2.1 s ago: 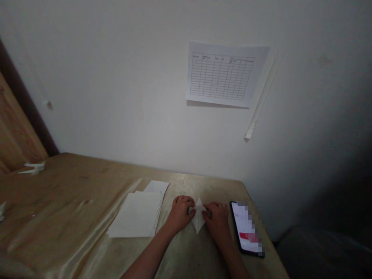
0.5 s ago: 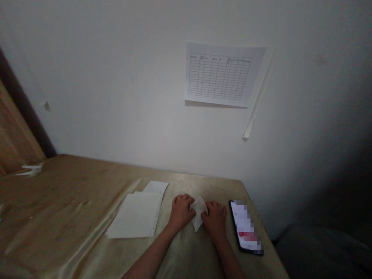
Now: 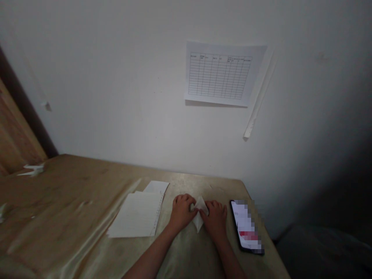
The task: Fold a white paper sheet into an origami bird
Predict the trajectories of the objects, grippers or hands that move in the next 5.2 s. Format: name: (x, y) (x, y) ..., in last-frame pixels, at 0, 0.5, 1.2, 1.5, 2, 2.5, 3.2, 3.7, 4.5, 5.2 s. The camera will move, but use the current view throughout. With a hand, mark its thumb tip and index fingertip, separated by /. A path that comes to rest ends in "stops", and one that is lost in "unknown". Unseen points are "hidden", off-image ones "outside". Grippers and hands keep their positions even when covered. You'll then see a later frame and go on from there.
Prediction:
left hand: (196, 210)/(195, 205) (193, 211)/(195, 205) (193, 211)/(195, 204) (193, 211)/(195, 205) (194, 213)/(195, 206) (196, 217)/(195, 207) (199, 232)/(197, 206) (200, 231)/(197, 205) (197, 205)/(194, 211) (197, 200)/(196, 200)
right hand: (202, 209)/(204, 204) (207, 211)/(205, 205) (208, 217)/(203, 206) (207, 215)/(203, 206) (206, 214)/(203, 207) (205, 215)/(203, 206) (203, 213)/(202, 208) (206, 210)/(203, 209) (204, 211)/(201, 212) (201, 213)/(200, 214)

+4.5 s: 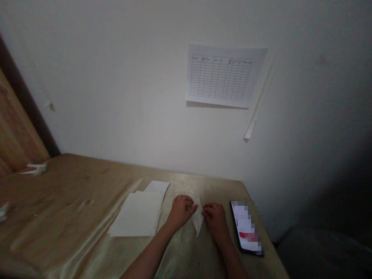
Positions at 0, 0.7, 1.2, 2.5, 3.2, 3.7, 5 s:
left hand: (197, 206)/(194, 211) (197, 200)/(197, 201) (198, 200)/(198, 202) (199, 208)/(198, 204) stops

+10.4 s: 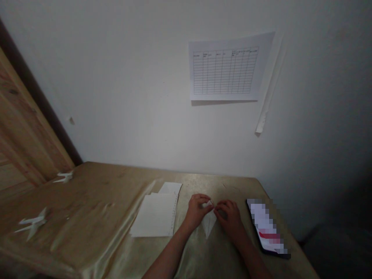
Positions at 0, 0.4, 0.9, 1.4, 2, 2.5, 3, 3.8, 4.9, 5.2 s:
left hand: (213, 206)/(212, 205) (213, 204)/(212, 203) (212, 202)/(211, 202) (215, 206)/(213, 205) (211, 201)/(210, 202) (210, 200)/(211, 201) (213, 202)/(213, 202) (210, 198)/(211, 199) (211, 205)/(210, 203) (211, 205)/(210, 203)
right hand: (216, 210)/(215, 211) (216, 210)/(216, 211) (216, 210)/(214, 211) (214, 210)/(213, 210) (215, 210)/(215, 211) (215, 210)/(215, 212) (215, 207)/(215, 207) (217, 213)/(216, 213) (216, 220)/(217, 212) (215, 227)/(216, 211)

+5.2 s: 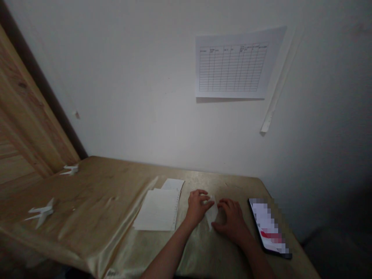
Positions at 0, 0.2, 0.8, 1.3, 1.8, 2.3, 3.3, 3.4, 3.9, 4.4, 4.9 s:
left hand: (213, 203)/(212, 200) (213, 203)/(211, 200) (212, 201)/(211, 199) (211, 214)/(211, 202) (204, 213)/(211, 206) (210, 213)/(211, 209) stops
right hand: (216, 224)/(218, 208) (216, 227)/(217, 208) (218, 214)/(218, 208) (225, 208)/(222, 209) (225, 210)/(223, 210) (224, 210)/(222, 210) (222, 212)/(221, 211) (221, 212)/(221, 210) (215, 214)/(221, 210) (212, 216)/(220, 209) (215, 220)/(220, 211)

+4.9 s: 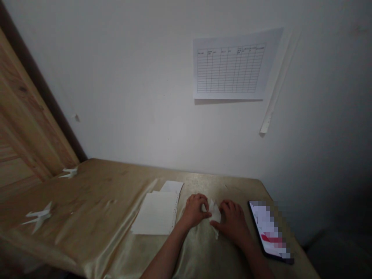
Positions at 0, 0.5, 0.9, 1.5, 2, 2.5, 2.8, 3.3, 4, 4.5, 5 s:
right hand: (214, 223)/(220, 213) (218, 233)/(219, 212) (218, 234)/(220, 209) (217, 235)/(218, 219) (217, 235)/(218, 219) (219, 234)/(218, 218) (220, 231)/(218, 217) (219, 228)/(217, 215) stops

